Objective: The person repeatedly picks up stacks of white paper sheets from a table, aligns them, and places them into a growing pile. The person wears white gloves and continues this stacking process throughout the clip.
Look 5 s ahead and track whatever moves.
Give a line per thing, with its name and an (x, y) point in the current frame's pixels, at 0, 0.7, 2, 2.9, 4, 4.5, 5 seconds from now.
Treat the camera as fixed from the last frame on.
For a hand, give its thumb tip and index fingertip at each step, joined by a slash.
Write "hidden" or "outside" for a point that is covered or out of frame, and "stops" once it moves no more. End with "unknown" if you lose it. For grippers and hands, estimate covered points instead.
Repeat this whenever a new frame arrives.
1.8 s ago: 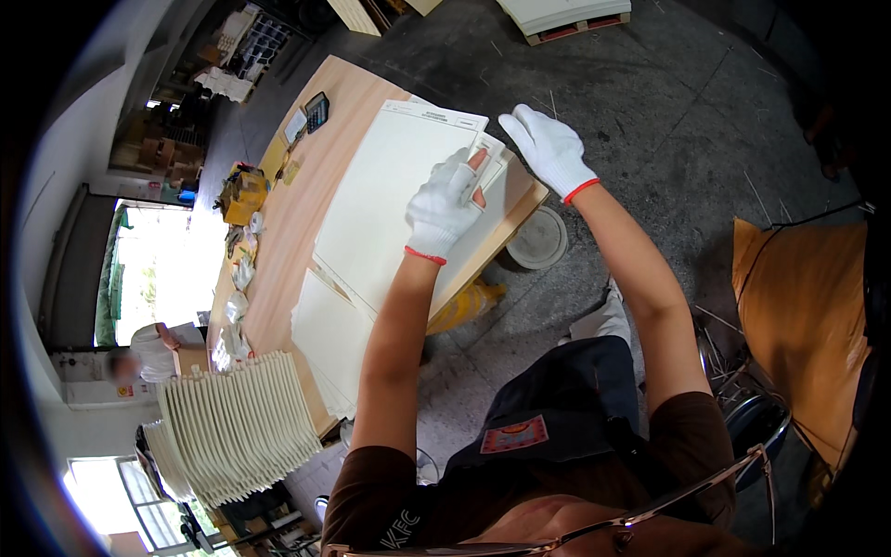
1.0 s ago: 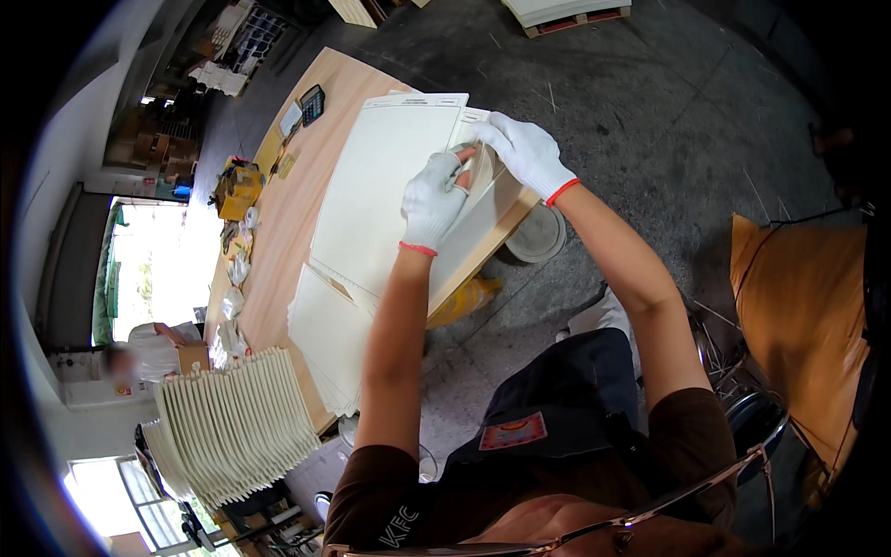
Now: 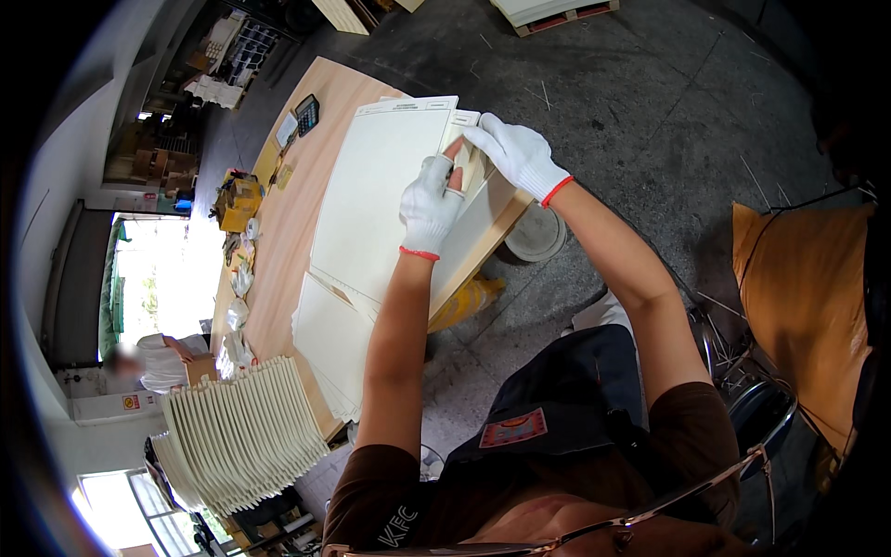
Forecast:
fanned batch of white paper sheets: (381, 203) (382, 203) (381, 196) (381, 196) (381, 195) (367, 202) (360, 204)
left hand: (463, 174)/(461, 153) (459, 175)/(467, 156) (466, 173)/(461, 152) (471, 176)/(468, 156) (470, 176)/(476, 157) (472, 178)/(475, 151) (438, 255)/(463, 223)
right hand: (473, 131)/(478, 126) (473, 130)/(485, 133) (472, 131)/(472, 126) (475, 133)/(483, 131) (477, 133)/(489, 137) (480, 103)/(494, 148) (473, 148)/(480, 158)

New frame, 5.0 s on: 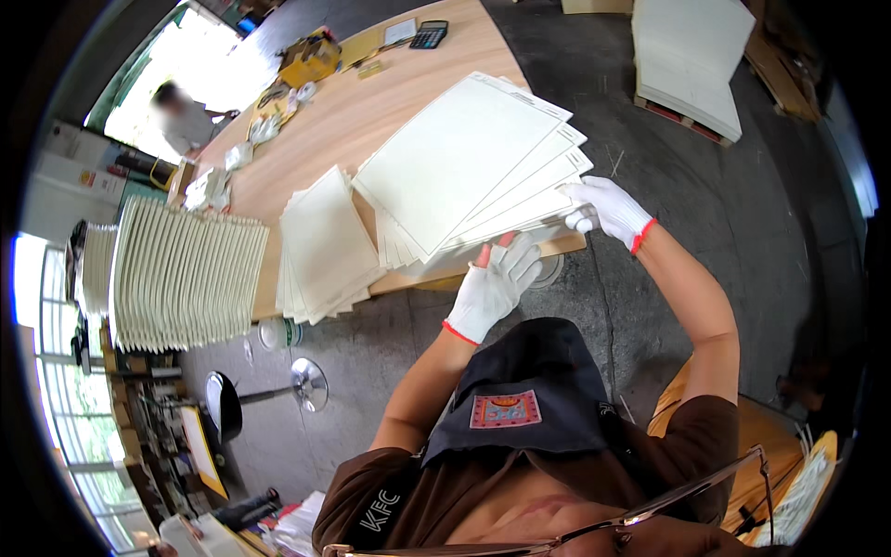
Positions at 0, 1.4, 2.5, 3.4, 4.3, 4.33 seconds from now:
fanned batch of white paper sheets: (462, 164) (439, 197) (349, 232) (318, 240) stops
left hand: (481, 242)/(514, 231) (391, 244)/(389, 236) (298, 249)/(300, 235) (430, 220)/(439, 196) (535, 196)/(547, 183) (536, 196)/(547, 184)
right hand: (567, 187)/(563, 195) (513, 229)/(501, 229) (321, 294)/(336, 287) (576, 213)/(576, 207) (568, 166)/(572, 178) (570, 166)/(573, 178)

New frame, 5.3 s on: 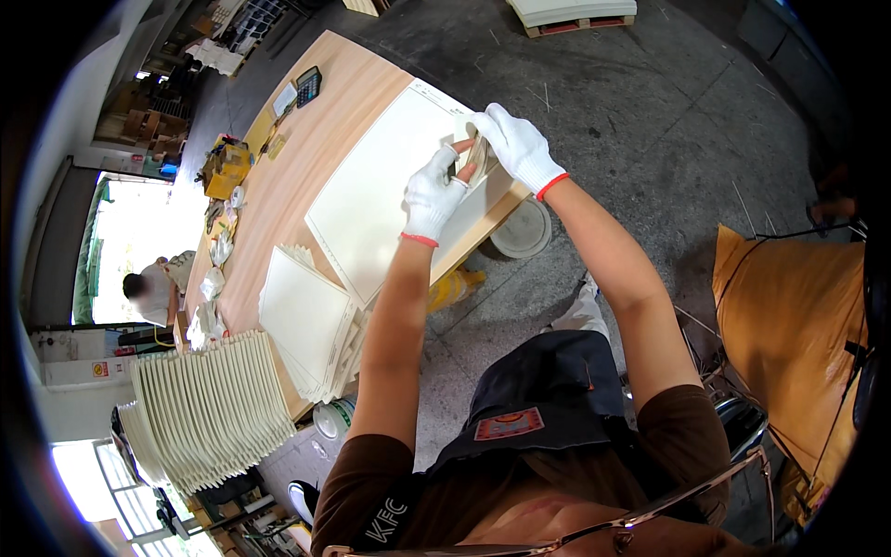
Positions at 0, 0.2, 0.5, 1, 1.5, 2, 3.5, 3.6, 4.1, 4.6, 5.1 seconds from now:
right hand: (477, 119)/(488, 124) (477, 117)/(488, 124) (479, 117)/(487, 123) (478, 115)/(490, 126) (491, 154)/(519, 144) (475, 126)/(483, 122) (480, 122)/(489, 126) (481, 121)/(489, 126) (482, 121)/(492, 129) (481, 122)/(494, 131) (504, 129)/(521, 132)

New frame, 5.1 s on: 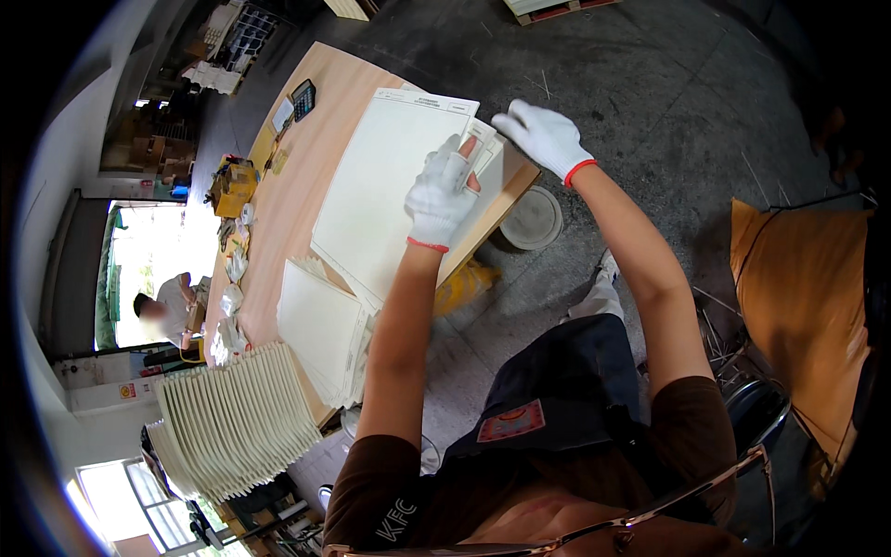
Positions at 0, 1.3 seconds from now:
right hand: (494, 124)/(512, 125) (472, 125)/(482, 127)

